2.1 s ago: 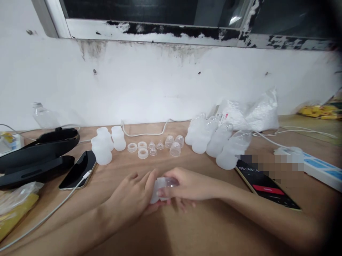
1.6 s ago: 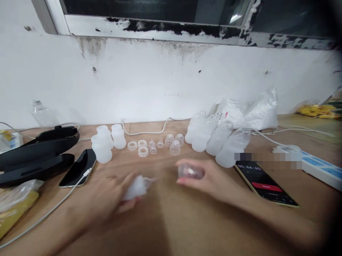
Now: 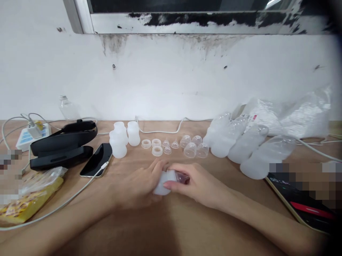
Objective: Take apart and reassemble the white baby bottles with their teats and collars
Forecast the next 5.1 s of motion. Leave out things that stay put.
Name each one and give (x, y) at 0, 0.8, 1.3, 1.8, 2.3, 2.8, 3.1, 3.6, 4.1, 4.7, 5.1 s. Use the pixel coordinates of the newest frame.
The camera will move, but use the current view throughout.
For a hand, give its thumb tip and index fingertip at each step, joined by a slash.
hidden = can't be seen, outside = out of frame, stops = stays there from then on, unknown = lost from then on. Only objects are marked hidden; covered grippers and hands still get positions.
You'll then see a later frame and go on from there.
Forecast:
white baby bottle body: (161, 184) (144, 154) (142, 153) (132, 143) stops
white screw collar: (171, 179) (187, 162) (176, 175) (175, 177) (168, 182) (154, 166) (148, 153) stops
clear silicone teat: (181, 178) (189, 163) (178, 173) (179, 174) (171, 179) (177, 155) (177, 151) (174, 150) (172, 149) (178, 151) (178, 151)
white baby bottle body: (258, 164) (258, 164) (258, 164) (258, 164) (258, 164) (258, 164) (258, 164) (258, 164) (258, 164) (258, 164) (228, 167)
clear bottle cap: (283, 146) (283, 146) (283, 146) (283, 146) (283, 146) (283, 146) (283, 146) (283, 146) (283, 146) (283, 146) (255, 149)
white screw collar: (273, 153) (273, 153) (273, 153) (273, 153) (273, 153) (273, 153) (273, 153) (273, 153) (273, 153) (273, 153) (242, 156)
left hand: (158, 191)/(165, 169) (153, 162)/(147, 148) (160, 183)/(160, 173) (146, 163)/(139, 156) (168, 190)/(163, 171) (155, 169)/(150, 163) (144, 160)/(147, 158) (146, 154)/(151, 150) (154, 157)/(159, 152) stops
right hand: (166, 185)/(164, 179) (191, 168)/(176, 157) (177, 174)/(169, 165) (176, 175)/(174, 174) (171, 180)/(170, 180) (179, 157)/(176, 153) (181, 151)/(179, 153) (175, 149)/(174, 146) (169, 147)/(169, 148) unknown

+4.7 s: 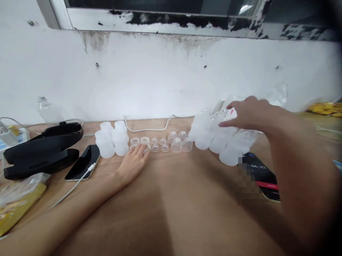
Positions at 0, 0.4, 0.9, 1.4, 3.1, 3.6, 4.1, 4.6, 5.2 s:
white baby bottle body: (231, 153) (207, 157) (166, 165) (162, 208) (139, 178) (139, 180) (105, 156) (102, 153) (102, 156)
clear bottle cap: (248, 136) (224, 140) (185, 147) (192, 198) (193, 153) stops
white screw collar: (241, 142) (218, 147) (177, 154) (181, 200) (158, 169) (162, 167) (154, 172) (154, 171) (150, 177)
clear silicone teat: hidden hidden (184, 149) (190, 199) (167, 168) (168, 167) (158, 171) (158, 170) (154, 174)
left hand: (143, 156)/(149, 152) (142, 155)/(148, 151) (170, 176)/(165, 155) (164, 223)/(169, 191) (145, 182)/(147, 163) (142, 184)/(144, 171) (109, 158)/(102, 144) (106, 156)/(99, 139) (154, 184)/(150, 177)

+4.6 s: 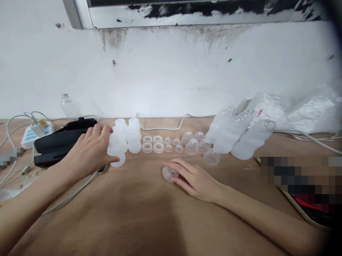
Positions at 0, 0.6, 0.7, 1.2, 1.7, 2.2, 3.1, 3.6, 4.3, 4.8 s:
white screw collar: (169, 173) (164, 178) (163, 179) (162, 159) (161, 158) stops
clear silicone teat: (173, 172) (169, 175) (170, 175) (176, 158) (171, 155) stops
white baby bottle body: (245, 146) (245, 146) (245, 146) (245, 146) (245, 146) (245, 146) (182, 169) (175, 169) (159, 186) (156, 183)
clear bottle cap: (266, 127) (266, 127) (266, 127) (266, 127) (266, 127) (255, 132) (228, 145) (202, 156) (223, 171) (199, 158)
white screw collar: (258, 134) (258, 134) (258, 134) (258, 134) (258, 134) (245, 140) (213, 155) (190, 163) (177, 180) (174, 177)
clear silicone teat: hidden hidden hidden hidden hidden hidden (226, 148) (200, 157) (187, 178) (183, 174)
left hand: (120, 153)/(114, 135) (168, 186)/(163, 178) (168, 187)/(165, 178) (160, 165)/(161, 155) (159, 162)/(160, 151) (159, 161)/(159, 151) (187, 187)/(180, 146) (174, 180)/(184, 155) (158, 195)/(165, 170) (158, 192)/(163, 168)
right hand: (174, 178)/(165, 166) (168, 180)/(165, 177) (169, 176)/(167, 175) (177, 154)/(175, 156) (173, 154)/(169, 150) (232, 117)/(246, 103) (220, 149)/(210, 142) (186, 173)/(189, 170) (218, 177)/(219, 165) (199, 162)/(199, 151)

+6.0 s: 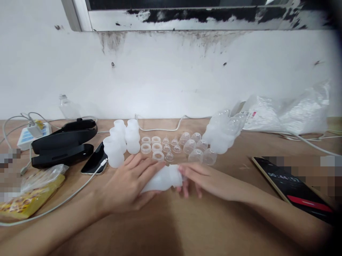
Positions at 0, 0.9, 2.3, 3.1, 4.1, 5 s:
white baby bottle body: (158, 180) (140, 155) (132, 149) stops
white screw collar: (176, 176) (165, 182) (168, 179) (151, 168) (147, 156) (147, 157)
clear silicone teat: (184, 176) (169, 182) (177, 176) (183, 155) stops
white baby bottle body: (221, 141) (221, 141) (221, 141) (221, 141) hidden (170, 167)
clear bottle cap: (239, 121) (239, 121) (239, 121) (239, 121) hidden (205, 148)
white screw collar: (232, 128) (232, 128) (232, 128) (232, 128) hidden (191, 156)
left hand: (157, 190)/(166, 165) (145, 165)/(132, 139) (171, 184)/(173, 174) (149, 170)/(150, 163) (146, 162)/(152, 161) (178, 180)/(172, 146)
right hand: (177, 167)/(169, 178) (171, 191)/(161, 175) (174, 182)/(172, 176) (184, 155)/(182, 150) (196, 137)/(193, 128) (196, 153)/(193, 146)

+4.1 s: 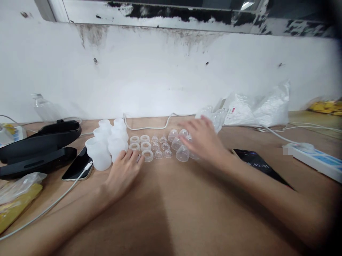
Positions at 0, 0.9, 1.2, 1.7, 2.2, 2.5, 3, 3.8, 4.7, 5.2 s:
white baby bottle body: hidden (156, 166) (151, 173) (155, 172) (141, 167) (138, 181) (139, 181) (149, 183) (138, 186) (91, 169)
clear bottle cap: hidden (188, 144) (170, 166) (177, 164) (215, 148) (208, 165) (198, 155) stops
white screw collar: hidden (175, 153) (160, 170) (165, 167) (154, 160) (152, 172) (152, 173) (156, 181) (163, 170) (161, 175)
clear silicone teat: hidden (185, 147) (168, 167) (175, 165) (165, 154) (162, 166) (162, 167) (166, 178) (169, 169) (166, 176)
left hand: (134, 162)/(140, 161) (163, 177)/(157, 144) (156, 181)/(154, 164) (157, 182)/(155, 172) (150, 175)/(142, 160) (150, 189)/(142, 171) (150, 189)/(144, 169) (154, 191)/(149, 177) (143, 195)/(137, 179) (97, 168)/(83, 154)
right hand: (181, 134)/(179, 125) (178, 150)/(176, 143) (159, 172)/(157, 168) (163, 182)/(159, 171) (208, 157)/(199, 142) (202, 171)/(202, 155) (192, 160)/(194, 141) (151, 183)/(158, 192) (170, 171)/(153, 168) (166, 181)/(153, 168)

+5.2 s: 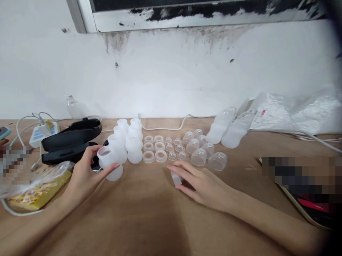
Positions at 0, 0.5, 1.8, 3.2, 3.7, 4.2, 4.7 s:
white screw collar: (176, 176) (176, 172) (165, 170) stops
clear silicone teat: (181, 178) (182, 175) (178, 165) stops
white baby bottle with collar and teat: (217, 131) (217, 131) (217, 131) (217, 131) (218, 130) (227, 122) (182, 184)
clear bottle cap: (229, 114) (229, 114) (229, 114) (229, 114) (229, 111) (258, 112) (209, 180)
left hand: (116, 162)/(105, 149) (120, 159)/(105, 138) (163, 175)/(168, 167) (163, 173)/(167, 166) (164, 174)/(167, 165) (173, 182)/(177, 164) (174, 189)/(181, 169)
right hand: (180, 183)/(167, 168) (179, 179)/(169, 164) (179, 166)/(176, 164) (195, 152)/(193, 148) (217, 117)/(220, 106) (228, 119)/(238, 109) (191, 197)/(182, 175)

